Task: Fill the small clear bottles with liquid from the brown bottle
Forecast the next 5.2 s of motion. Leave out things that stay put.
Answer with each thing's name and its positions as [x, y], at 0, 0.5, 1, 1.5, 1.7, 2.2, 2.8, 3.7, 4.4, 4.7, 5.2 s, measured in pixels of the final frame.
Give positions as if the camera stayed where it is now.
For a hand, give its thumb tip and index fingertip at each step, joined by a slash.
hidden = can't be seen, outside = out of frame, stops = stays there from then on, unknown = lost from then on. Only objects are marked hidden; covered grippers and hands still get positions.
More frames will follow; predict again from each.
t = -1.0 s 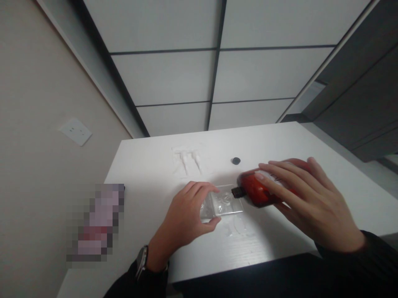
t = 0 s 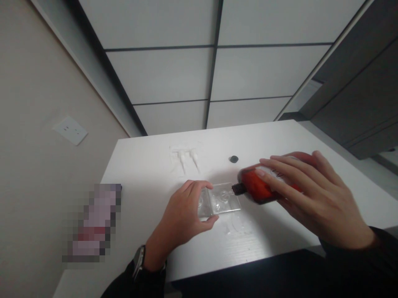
large reddish-brown bottle: [275, 180] [277, 179] [279, 177] [281, 176] [282, 175] [281, 175] [279, 174] [262, 179] [255, 183] [255, 185] [261, 187]
left hand: [211, 215]/[211, 191] [210, 215]/[211, 190] [211, 214]/[211, 189] [211, 215]/[211, 188] [211, 214]/[211, 188] [211, 214]/[211, 188] [213, 215]/[211, 188] [213, 215]/[212, 188] [212, 213]/[211, 187] [217, 226]/[202, 179] [182, 205]/[172, 181]
right hand: [278, 181]/[258, 173] [280, 180]/[258, 174] [282, 180]/[255, 170] [285, 179]/[255, 171] [285, 179]/[254, 171] [288, 178]/[255, 173] [284, 178]/[252, 172] [266, 185]/[239, 176] [263, 184]/[234, 178] [267, 186]/[239, 176] [275, 193]/[247, 176]

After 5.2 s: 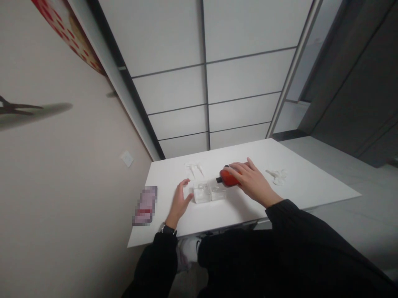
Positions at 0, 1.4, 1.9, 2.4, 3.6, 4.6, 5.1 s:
large reddish-brown bottle: [233, 175] [223, 170] [221, 169] [218, 168] [235, 180] [233, 177] [233, 177]
small black cap: [226, 167] [226, 167] [226, 167] [226, 167] [226, 167] [236, 162] [243, 162]
left hand: [194, 191]/[188, 180] [201, 200]/[195, 185] [201, 200]/[195, 186] [202, 200]/[195, 186] [200, 200]/[194, 185] [200, 203]/[194, 182] [198, 203]/[194, 183]
right hand: [240, 177]/[225, 169] [221, 171]/[215, 171] [216, 170]/[215, 175] [212, 172]/[212, 175] [231, 186]/[236, 168] [233, 165]/[232, 160] [240, 164]/[239, 158]

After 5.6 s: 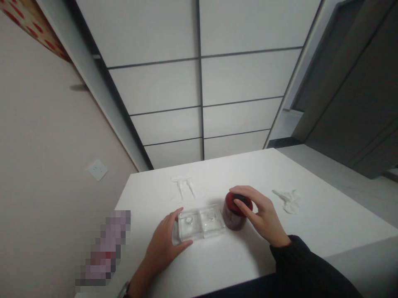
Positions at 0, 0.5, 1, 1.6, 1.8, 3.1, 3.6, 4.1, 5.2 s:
white pump head with tube: [180, 185] [180, 185] [180, 185] [178, 184] [174, 184] [188, 219] [189, 218] [189, 218] [187, 222]
left hand: [185, 238]/[181, 210] [185, 238]/[181, 210] [186, 238]/[175, 207] [182, 183]/[180, 179] [177, 182]/[172, 173] [197, 229]/[191, 212] [198, 230]/[191, 212] [198, 230]/[194, 213] [192, 224]/[191, 218]
right hand: [236, 199]/[230, 192] [232, 202]/[242, 192] [236, 198]/[232, 198] [238, 198]/[234, 195] [238, 197]/[234, 195] [238, 197]/[234, 195] [238, 197]/[234, 195] [238, 197]/[234, 195] [234, 200]/[230, 198]

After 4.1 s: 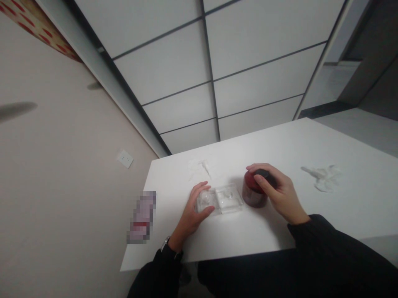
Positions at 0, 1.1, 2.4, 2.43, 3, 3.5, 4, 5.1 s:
white pump head with tube: [205, 166] [205, 166] [203, 154] [204, 155] [218, 177] [226, 190] [229, 190] [231, 192]
left hand: [214, 206]/[209, 192] [208, 201]/[207, 196] [208, 159]/[204, 151] [208, 158]/[205, 150] [225, 184]/[219, 171] [227, 195]/[233, 184] [229, 198]/[234, 167] [231, 201]/[239, 164]

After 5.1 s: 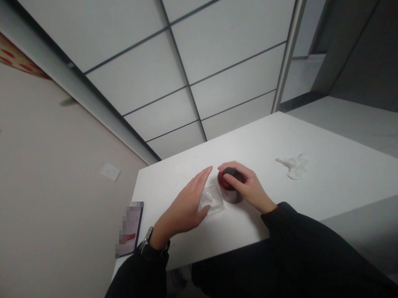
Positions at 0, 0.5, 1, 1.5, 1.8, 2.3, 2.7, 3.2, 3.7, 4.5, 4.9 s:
small black cap: [230, 172] [230, 172] [230, 172] [230, 172] [230, 172] [230, 172] [230, 172] [228, 174] [227, 175] [228, 173] [214, 153]
left hand: [210, 203]/[213, 167] [210, 200]/[208, 165] [208, 201]/[214, 168] [206, 200]/[211, 168] [206, 198]/[207, 167] [210, 199]/[206, 170] [210, 198]/[210, 172] [217, 194]/[218, 173] [227, 178]/[240, 163] [233, 177]/[240, 176] [220, 161]/[221, 155]
right hand: [223, 175]/[220, 173] [223, 175]/[220, 173] [223, 175]/[220, 173] [223, 174]/[220, 173] [223, 175]/[220, 173] [223, 174]/[220, 173] [222, 176]/[220, 171] [220, 185]/[220, 178] [220, 188]/[221, 168] [220, 190]/[222, 163] [221, 189]/[218, 173]

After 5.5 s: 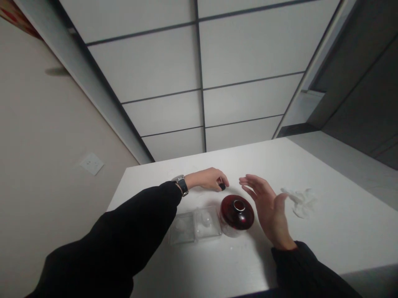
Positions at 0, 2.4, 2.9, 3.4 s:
left hand: [221, 189]/[229, 188] [186, 250]/[185, 216] [186, 252]/[184, 217] [182, 235]/[180, 214]
right hand: [284, 193]/[246, 178] [256, 178]/[262, 194] stops

